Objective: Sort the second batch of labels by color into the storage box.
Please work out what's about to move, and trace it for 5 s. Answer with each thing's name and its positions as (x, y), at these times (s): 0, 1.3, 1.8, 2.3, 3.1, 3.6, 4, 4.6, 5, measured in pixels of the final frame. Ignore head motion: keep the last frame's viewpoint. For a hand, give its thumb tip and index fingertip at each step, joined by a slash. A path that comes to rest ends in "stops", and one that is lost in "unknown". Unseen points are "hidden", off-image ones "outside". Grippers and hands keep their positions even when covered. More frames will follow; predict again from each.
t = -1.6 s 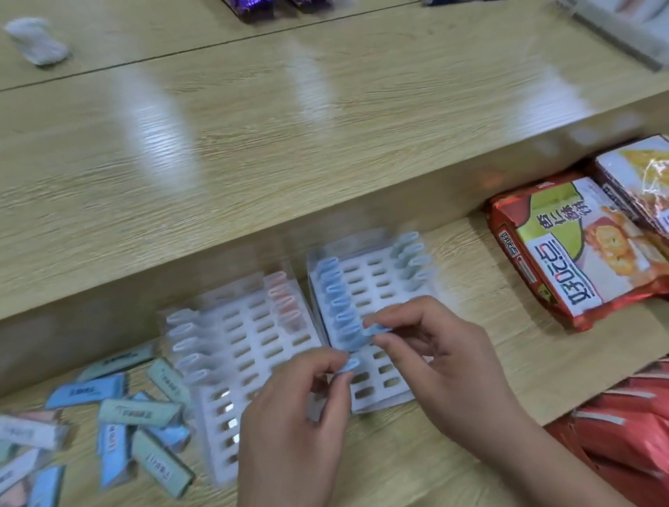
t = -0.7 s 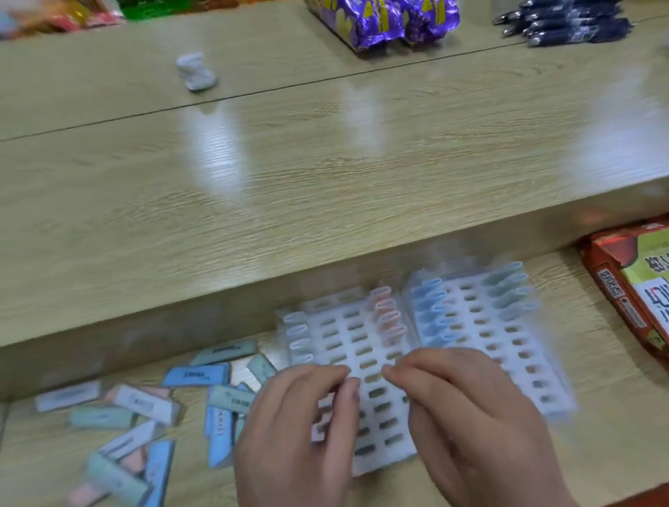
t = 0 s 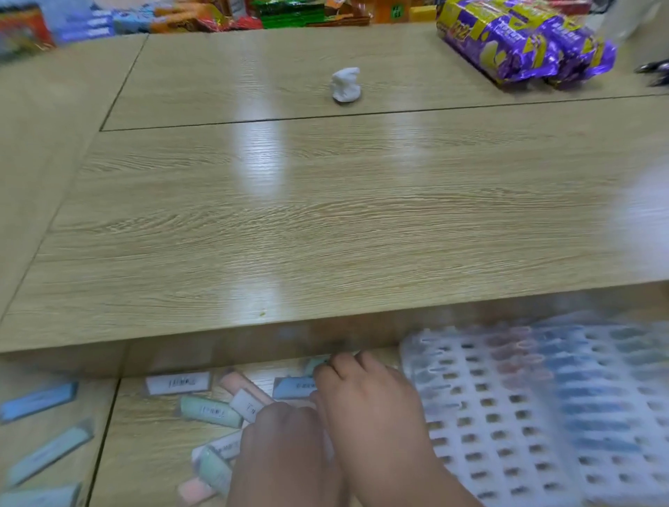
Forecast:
blue eraser-like label: (300, 388) outside outside (627, 461) (610, 462) (610, 462) (610, 462) hidden hidden
blue eraser-like label: hidden (603, 473) (626, 485) (624, 488) (620, 483) (620, 483) (620, 483) hidden hidden
blue eraser-like label: hidden hidden hidden hidden hidden hidden (334, 363) outside outside
green eraser-like label: (317, 364) (317, 364) (317, 364) (317, 364) (317, 364) (288, 379) (260, 383) (511, 395) (642, 408)
left hand: (350, 472)/(332, 441) (625, 499)/outside (648, 488)/(658, 474) (632, 492)/(660, 472) (340, 396)/(329, 362) (279, 399)/(278, 383) (262, 400)/(268, 390) (513, 396)/(492, 377) (611, 395)/(657, 372)
right hand: (318, 427)/(327, 405) outside outside (640, 494)/(645, 454) (370, 402)/(378, 396) (342, 457)/(345, 414) (319, 358)/(321, 371) (628, 416)/(665, 372) outside

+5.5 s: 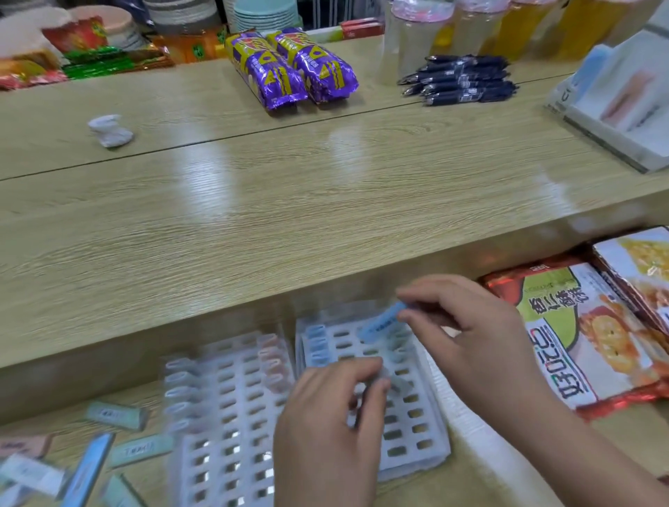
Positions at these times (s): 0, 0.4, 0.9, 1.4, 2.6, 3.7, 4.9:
blue eraser-like label: (384, 321) (367, 319) (344, 325) (352, 325) (344, 326) stops
green eraser-like label: (389, 381) hidden hidden hidden (405, 363) stops
green eraser-like label: (141, 450) (141, 450) (141, 450) (141, 450) (141, 450) (104, 464) (419, 377)
green eraser-like label: (123, 493) (123, 493) (123, 493) (123, 493) (123, 493) outside (412, 395)
left hand: (396, 381)/(391, 362) (401, 371)/(401, 361) (411, 370)/(410, 362) (406, 369)/(409, 365) (63, 489)/(64, 474) outside (411, 397)/(403, 394)
right hand: (403, 313)/(395, 296) (382, 308)/(370, 300) (363, 314)/(351, 304) (379, 318)/(352, 307) (151, 472)/(133, 437) (100, 493)/(86, 475) (444, 379)/(430, 368)

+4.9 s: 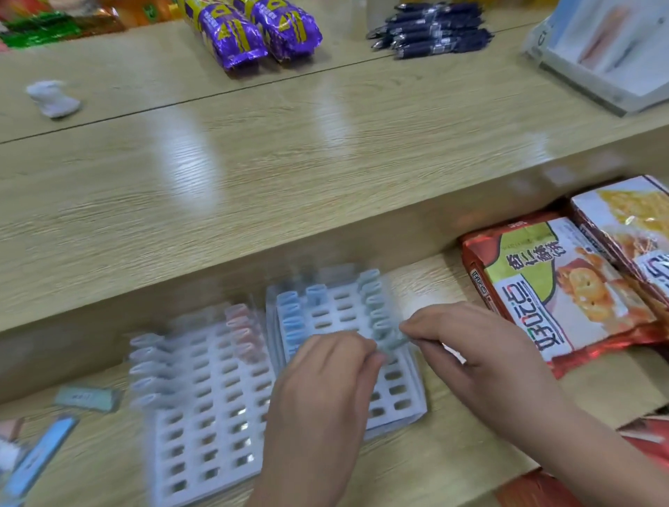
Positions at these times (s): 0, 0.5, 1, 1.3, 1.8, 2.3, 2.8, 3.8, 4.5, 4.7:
blue eraser-like label: (41, 455) (41, 455) (41, 455) (41, 455) (4, 446) (62, 420) (306, 354) (322, 305) hidden hidden
green eraser-like label: (86, 398) (86, 398) (86, 398) (74, 395) (70, 392) (296, 354) (414, 354) (397, 357) hidden hidden
left hand: (382, 356)/(375, 355) (380, 367)/(391, 362) (67, 436)/(88, 416) (10, 498)/outside (24, 432)/(5, 439) (83, 423)/(64, 415) (313, 359)/(310, 348) (309, 315)/(312, 311) outside outside
right hand: (417, 338)/(404, 328) (409, 338)/(391, 331) (137, 425)/(117, 401) (61, 406)/(54, 386) (28, 415)/(36, 412) (298, 336)/(289, 302) (437, 350)/(436, 342) (427, 393)/(396, 362) outside/(25, 500) outside

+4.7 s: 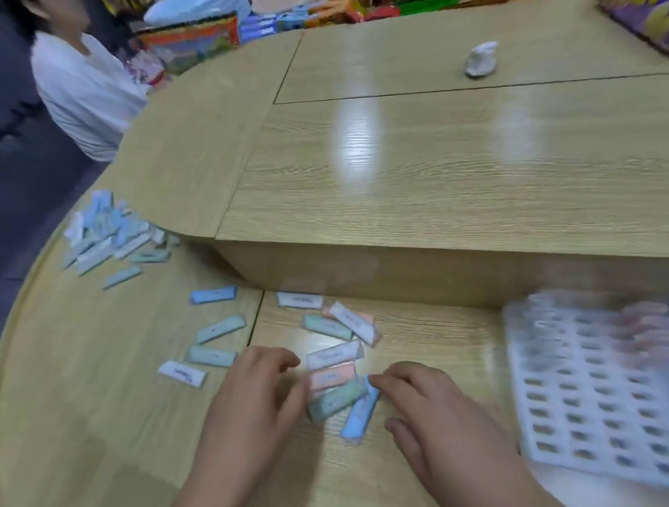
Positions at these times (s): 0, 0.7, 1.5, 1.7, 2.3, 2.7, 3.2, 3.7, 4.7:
blue eraser-like label: (362, 409) (390, 405) outside outside outside outside outside stops
green eraser-like label: (338, 399) (349, 389) (581, 390) outside outside outside outside outside hidden
left hand: (310, 386)/(305, 370) (349, 405)/(347, 384) (575, 361)/(591, 355) outside outside outside outside outside (321, 379)/(310, 349)
right hand: (388, 447)/(370, 389) (377, 416)/(389, 402) outside outside outside outside outside outside (420, 381)/(408, 337)

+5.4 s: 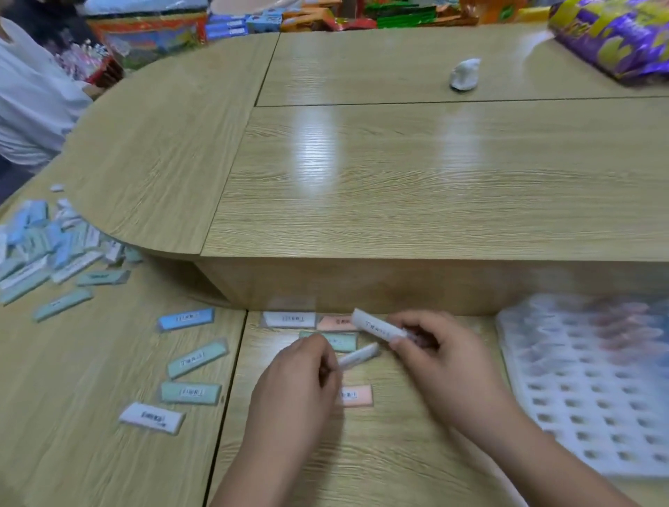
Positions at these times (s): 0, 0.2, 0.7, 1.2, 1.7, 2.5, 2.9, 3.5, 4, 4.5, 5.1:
white eraser-like label: (380, 327) (464, 331) outside (596, 368) (563, 372) hidden hidden hidden hidden (603, 376) (603, 376)
white eraser-like label: (356, 356) (365, 346) (592, 375) (553, 388) (552, 398) hidden hidden hidden hidden (607, 389) (607, 389)
pink eraser-like label: (338, 323) (338, 323) (338, 323) (338, 323) (338, 323) (338, 323) (348, 326) (580, 371) outside outside (668, 364)
pink eraser-like label: (353, 395) (353, 395) (353, 395) (353, 395) (353, 395) (354, 395) (310, 393) (479, 384) outside outside (667, 375)
left hand: (338, 367)/(334, 365) (351, 367)/(372, 331) (601, 396)/(623, 391) (545, 402)/(558, 398) (552, 422)/(561, 406) (370, 405)/(358, 375) (310, 418)/(299, 412) (480, 379)/(469, 369) outside outside (668, 413)/outside
right hand: (394, 342)/(384, 329) (487, 342)/(483, 324) outside (623, 372)/(599, 352) (598, 391)/(573, 363) (504, 385)/(482, 346) (361, 348)/(361, 340) (579, 362)/(589, 348) outside outside outside

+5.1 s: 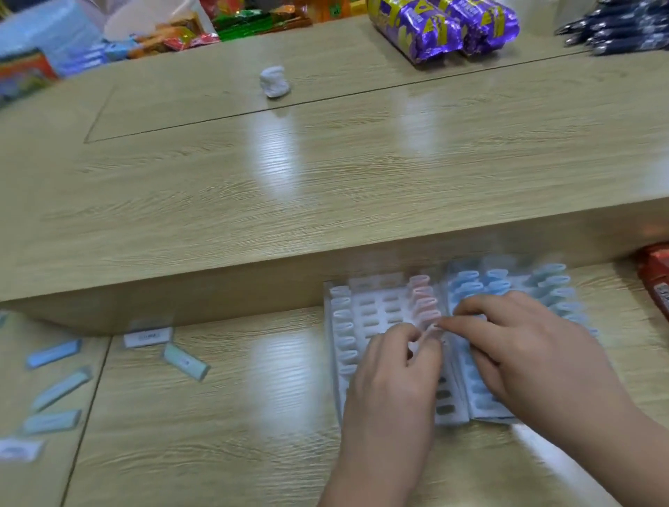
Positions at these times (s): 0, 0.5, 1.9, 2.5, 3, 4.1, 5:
green eraser-like label: (185, 361) (186, 359) (497, 353) (507, 353) (571, 330) (596, 395) hidden
white eraser-like label: (147, 337) (147, 337) (350, 341) (350, 380) (353, 373) (355, 389) (355, 389)
left hand: (429, 370)/(435, 342) (107, 382)/(114, 358) (341, 345)/(350, 315) (334, 388)/(338, 377) (354, 394)/(359, 383) (488, 428)/(498, 413) outside
right hand: (470, 336)/(444, 327) (153, 372)/(164, 348) (514, 347)/(525, 324) (539, 355)/(539, 332) (622, 330)/(620, 309) (644, 405)/(621, 390) outside/(275, 472)

